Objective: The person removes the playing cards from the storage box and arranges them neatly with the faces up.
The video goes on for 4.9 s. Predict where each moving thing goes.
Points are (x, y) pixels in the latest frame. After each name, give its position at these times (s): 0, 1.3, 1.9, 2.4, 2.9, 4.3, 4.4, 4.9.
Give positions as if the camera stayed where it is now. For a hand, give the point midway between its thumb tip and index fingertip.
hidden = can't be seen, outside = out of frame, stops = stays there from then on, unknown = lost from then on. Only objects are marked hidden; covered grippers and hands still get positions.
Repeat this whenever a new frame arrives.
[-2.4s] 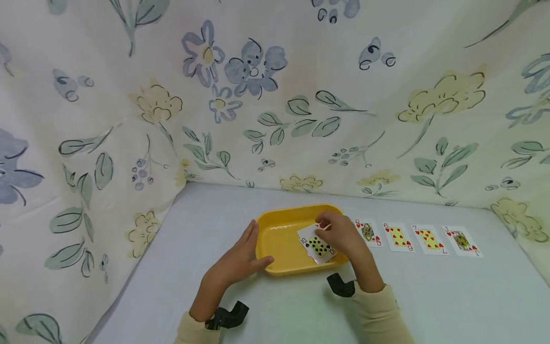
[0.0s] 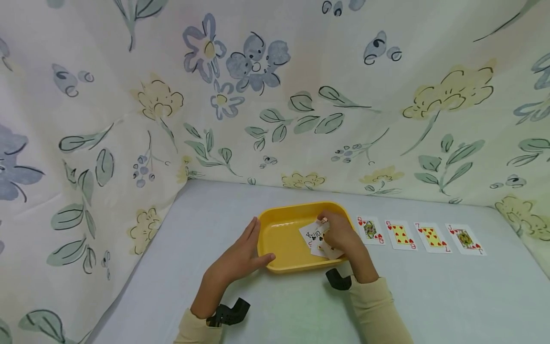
ten of spades playing card: (326, 240) (338, 233) (385, 252) (383, 267) (377, 267) stops
right hand: (323, 231) (342, 225) (389, 243) (387, 256) (386, 261) (382, 239) (377, 235) (325, 227)

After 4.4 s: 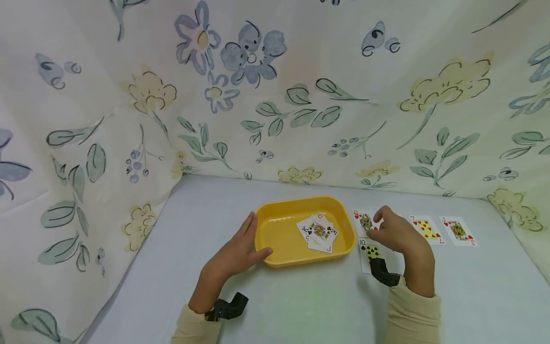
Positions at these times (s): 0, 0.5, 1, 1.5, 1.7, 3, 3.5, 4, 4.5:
king of clubs playing card: (320, 230) (320, 230) (311, 229) (311, 232) (311, 233) (311, 236) (312, 234) (309, 231) (309, 226)
right hand: (373, 228) (321, 221) (317, 234) (317, 237) (315, 235) (314, 233) (315, 225) stops

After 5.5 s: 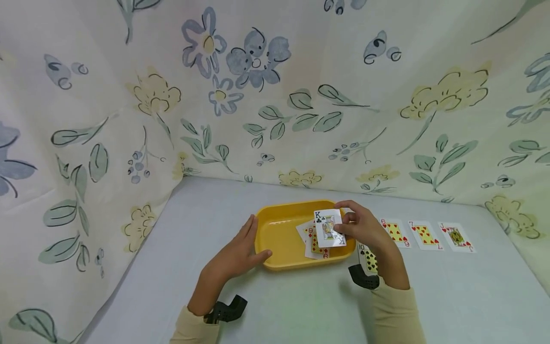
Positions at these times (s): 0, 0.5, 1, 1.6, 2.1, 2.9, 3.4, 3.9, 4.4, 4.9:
king of clubs playing card: (329, 228) (340, 229) (363, 235) (391, 245) (401, 260) (406, 265) stops
right hand: (334, 218) (344, 219) (365, 226) (391, 236) (402, 250) (417, 264) (418, 263) (420, 250) (409, 240) (377, 228)

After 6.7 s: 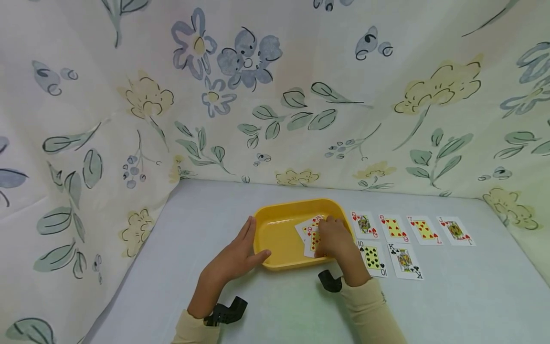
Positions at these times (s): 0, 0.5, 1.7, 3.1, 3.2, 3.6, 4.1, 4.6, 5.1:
nine of diamonds playing card: (312, 243) (311, 240) (302, 240) (319, 231) (331, 230) (353, 228) (405, 238) (419, 248) (437, 261)
right hand: (317, 246) (315, 242) (305, 237) (324, 223) (335, 221) (357, 220) (412, 232) (427, 243) (442, 256)

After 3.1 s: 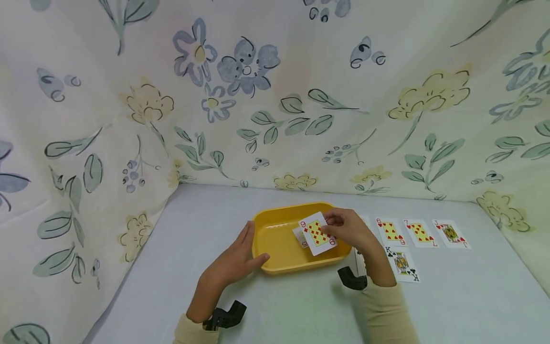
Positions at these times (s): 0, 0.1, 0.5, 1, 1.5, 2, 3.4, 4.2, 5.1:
nine of diamonds playing card: (317, 233) (328, 232) (351, 230) (402, 239) (418, 249) (436, 262) (442, 266) stops
right hand: (322, 226) (332, 225) (355, 224) (408, 235) (423, 246) (438, 259) (459, 248) (408, 219) (313, 233)

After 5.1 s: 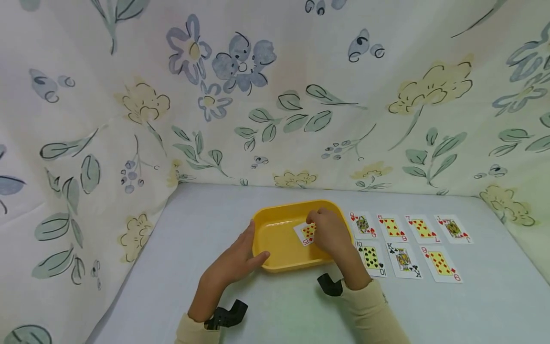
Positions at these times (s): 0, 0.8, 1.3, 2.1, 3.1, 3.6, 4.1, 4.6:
ten of diamonds playing card: (307, 232) (307, 235) (307, 242) (312, 237) (400, 224) (438, 236) (463, 255) (466, 260)
right hand: (313, 231) (309, 234) (310, 244) (317, 231) (413, 221) (454, 233) (483, 254) (486, 260)

